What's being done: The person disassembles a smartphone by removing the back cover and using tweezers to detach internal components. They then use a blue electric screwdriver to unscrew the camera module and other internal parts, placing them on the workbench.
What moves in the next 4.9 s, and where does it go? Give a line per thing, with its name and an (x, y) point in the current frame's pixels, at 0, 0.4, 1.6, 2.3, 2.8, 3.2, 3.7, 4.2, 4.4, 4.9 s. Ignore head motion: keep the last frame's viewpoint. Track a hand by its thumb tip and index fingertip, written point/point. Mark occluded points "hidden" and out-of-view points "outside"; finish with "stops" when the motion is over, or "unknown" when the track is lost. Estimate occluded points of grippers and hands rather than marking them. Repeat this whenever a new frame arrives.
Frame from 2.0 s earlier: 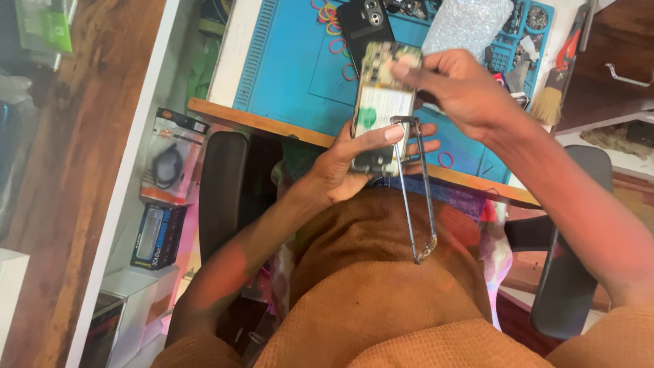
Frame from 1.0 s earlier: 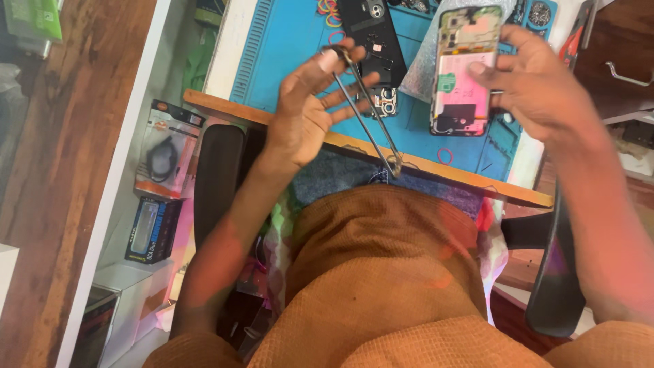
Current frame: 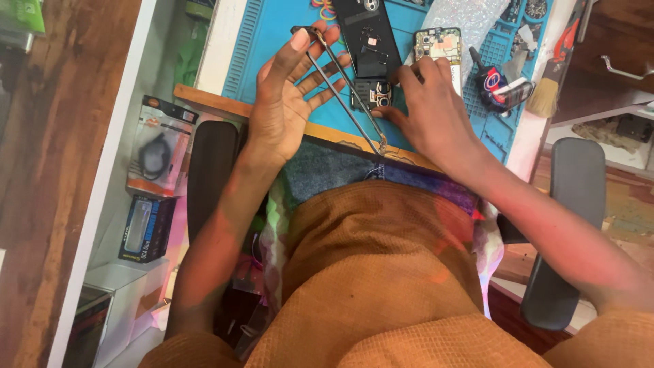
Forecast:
opened smartphone body with exposed battery: (438, 61) (438, 61) (438, 61) (438, 61) (438, 61) (438, 61) (438, 61) (438, 61) (438, 61) (432, 93)
black motherboard cover with camera rings: (372, 95) (399, 102) (454, 42) (443, 44) (441, 47) (437, 51) (433, 52) (435, 52) (431, 52) (427, 55)
left hand: (294, 46)/(321, 32) (288, 42)/(317, 29) (299, 48)/(326, 35) (302, 50)/(329, 36) (301, 51)/(328, 37) (302, 53)/(329, 38) stops
right hand: (379, 114)/(397, 79) (386, 113)/(401, 101) (482, 34)/(480, 24) (465, 35)/(459, 18) (462, 38)/(455, 23) (457, 42)/(452, 25) (433, 60)/(462, 37) (434, 49)/(455, 31) (431, 52)/(448, 33) (430, 60)/(460, 43)

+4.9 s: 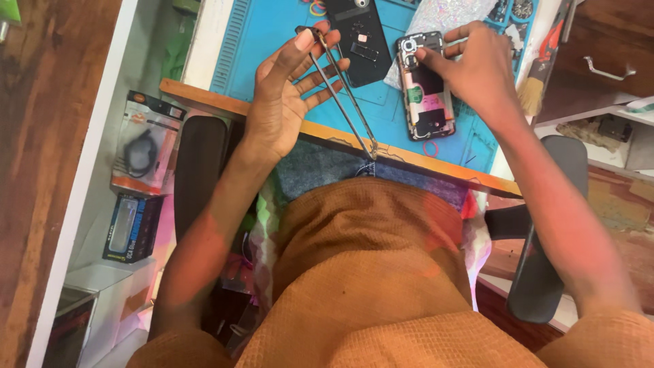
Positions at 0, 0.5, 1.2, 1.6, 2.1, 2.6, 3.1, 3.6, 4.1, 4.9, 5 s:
opened smartphone body with exposed battery: (425, 87) (425, 88) (415, 104) (407, 119) (400, 122) (402, 129) (401, 136) (384, 111) (378, 97) (358, 74) (354, 66)
thin dark phone rim frame: (341, 92) (340, 94) (378, 133) (380, 133) (382, 134) (393, 131) (396, 138) (380, 112) (376, 99) (358, 72) (354, 65)
black motherboard cover with camera rings: (420, 50) (422, 50) (408, 62) (399, 74) (393, 79) hidden hidden hidden hidden (316, 71) (307, 68)
left hand: (298, 45)/(324, 32) (295, 44)/(323, 33) (360, 92)/(368, 58) (362, 92)/(369, 61) (363, 92)/(371, 62) (373, 94)/(377, 64) (371, 84)/(382, 64) (359, 85)/(368, 86) (315, 66)/(329, 68) (298, 60)/(301, 58) (291, 60)/(299, 49)
right hand: (422, 55)/(452, 38) (429, 53)/(441, 44) (413, 71)/(421, 31) (403, 89)/(408, 46) (394, 94)/(403, 49) (394, 94)/(389, 46) (384, 123)/(391, 53) (378, 123)/(375, 63) (400, 141)/(397, 79) (416, 73)/(410, 63) (416, 73)/(407, 70)

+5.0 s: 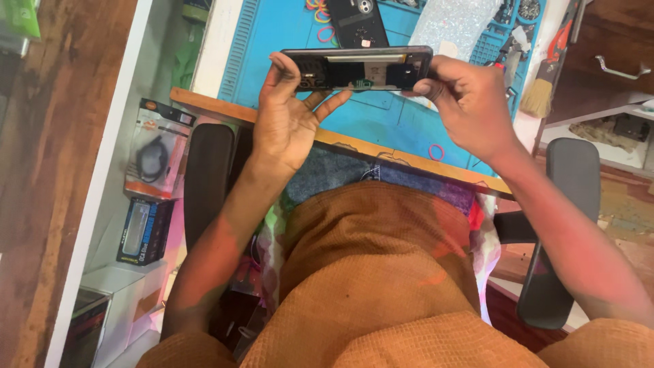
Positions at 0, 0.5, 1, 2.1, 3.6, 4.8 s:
opened smartphone body with exposed battery: (356, 71) (361, 65) (381, 64) (387, 112) (342, 80) (384, 117)
thin dark phone rim frame: (356, 70) (361, 65) (381, 64) (387, 112) (342, 80) (384, 117)
black motherboard cover with camera rings: (310, 73) (316, 77) (338, 85) (373, 164) (349, 133) (385, 169)
left hand: (295, 65)/(302, 55) (285, 53)/(324, 48) (311, 64)/(354, 69) (359, 92)/(386, 81) (314, 71)/(332, 80) (342, 98)/(372, 80)
right hand: (417, 76)/(408, 73) (420, 75)/(405, 74) (453, 50)/(429, 52) (424, 92)/(404, 78) (378, 145)/(369, 158) (409, 102)/(389, 101)

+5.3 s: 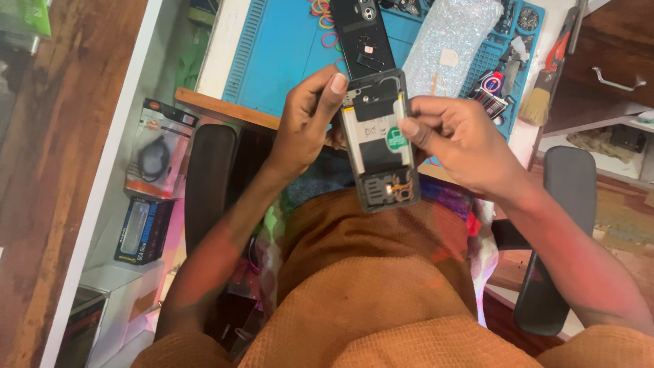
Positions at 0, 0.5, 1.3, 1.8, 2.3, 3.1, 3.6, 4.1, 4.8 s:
opened smartphone body with exposed battery: (380, 141) (391, 134) (403, 130) (397, 138) (401, 125) (391, 127) (385, 136) (390, 116) (388, 108)
thin dark phone rim frame: (380, 141) (391, 134) (403, 130) (397, 138) (401, 125) (391, 127) (385, 136) (391, 114) (388, 105)
black motherboard cover with camera rings: (388, 189) (397, 183) (417, 179) (419, 183) (430, 158) (406, 140) hidden hidden hidden
left hand: (340, 77)/(350, 104) (362, 96)/(369, 91) (381, 135)/(394, 92) (395, 187)/(395, 106) (405, 182)/(419, 160) (357, 144)/(388, 131) (346, 133)/(371, 120) (360, 116)/(367, 101) (362, 111)/(352, 108)
right hand: (401, 126)/(384, 128) (413, 114)/(396, 115) (429, 105)/(408, 106) (422, 108)/(395, 108) (416, 102)/(396, 109) (400, 109)/(388, 124) (396, 145)/(399, 123) (412, 130)/(416, 98) (401, 118)/(398, 95)

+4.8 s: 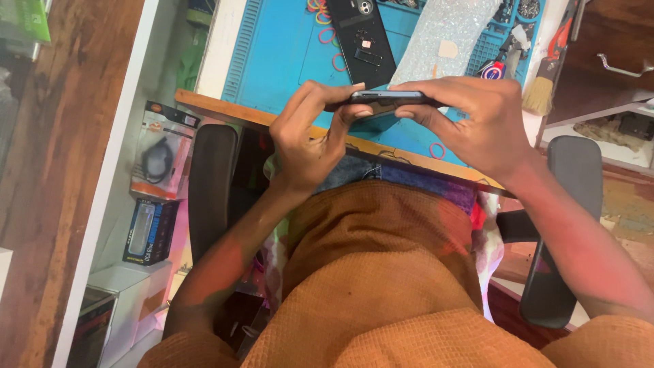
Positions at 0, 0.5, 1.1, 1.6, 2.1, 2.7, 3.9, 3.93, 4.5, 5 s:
opened smartphone body with exposed battery: (386, 101) (387, 102) (430, 145) (419, 169) (420, 168) (423, 170) (427, 165) (429, 165) (414, 150) (391, 131)
thin dark phone rim frame: (386, 98) (387, 100) (426, 145) (411, 176) (413, 174) (420, 171) (427, 165) (429, 165) (414, 150) (391, 131)
black motherboard cover with camera rings: hidden hidden hidden hidden hidden hidden hidden hidden (373, 120) (352, 100)
left hand: (361, 105)/(350, 102) (367, 109)/(363, 89) (400, 146)/(390, 84) (382, 165)/(397, 163) (374, 144)/(400, 151) (388, 154)/(386, 129) (378, 131)/(389, 127) (376, 128)/(390, 126) (368, 97)/(381, 94) (306, 54)/(351, 56)
right hand: (400, 111)/(397, 87) (416, 105)/(423, 91) (435, 77)/(412, 96) (399, 100)/(382, 120) (396, 103)/(383, 125) (390, 113)/(373, 134) (389, 126)/(375, 148) (391, 126)/(375, 148) (389, 137)/(359, 151) (407, 94)/(350, 128)

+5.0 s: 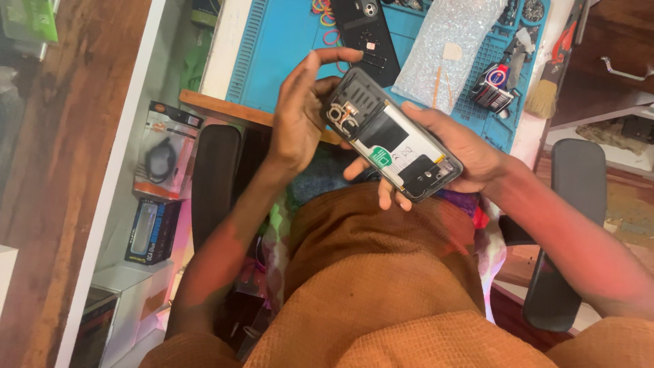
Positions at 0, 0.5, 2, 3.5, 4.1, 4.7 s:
opened smartphone body with exposed battery: (391, 135) (399, 114) (395, 118) (427, 77) (445, 67) (377, 93)
thin dark phone rim frame: (391, 135) (399, 114) (395, 118) (427, 77) (445, 67) (377, 93)
black motherboard cover with camera rings: (353, 104) (380, 73) (384, 83) (422, 25) (457, 11) (374, 50)
left hand: (307, 60)/(351, 62) (349, 98)/(375, 96) (343, 97)/(360, 115) (348, 91)/(366, 84) (390, 138)/(397, 157) (375, 119)/(386, 121)
right hand: (406, 99)/(351, 132) (436, 79)/(365, 99) (437, 90)/(367, 106) (475, 60)/(406, 68) (498, 59)/(423, 46) (415, 100)/(393, 96)

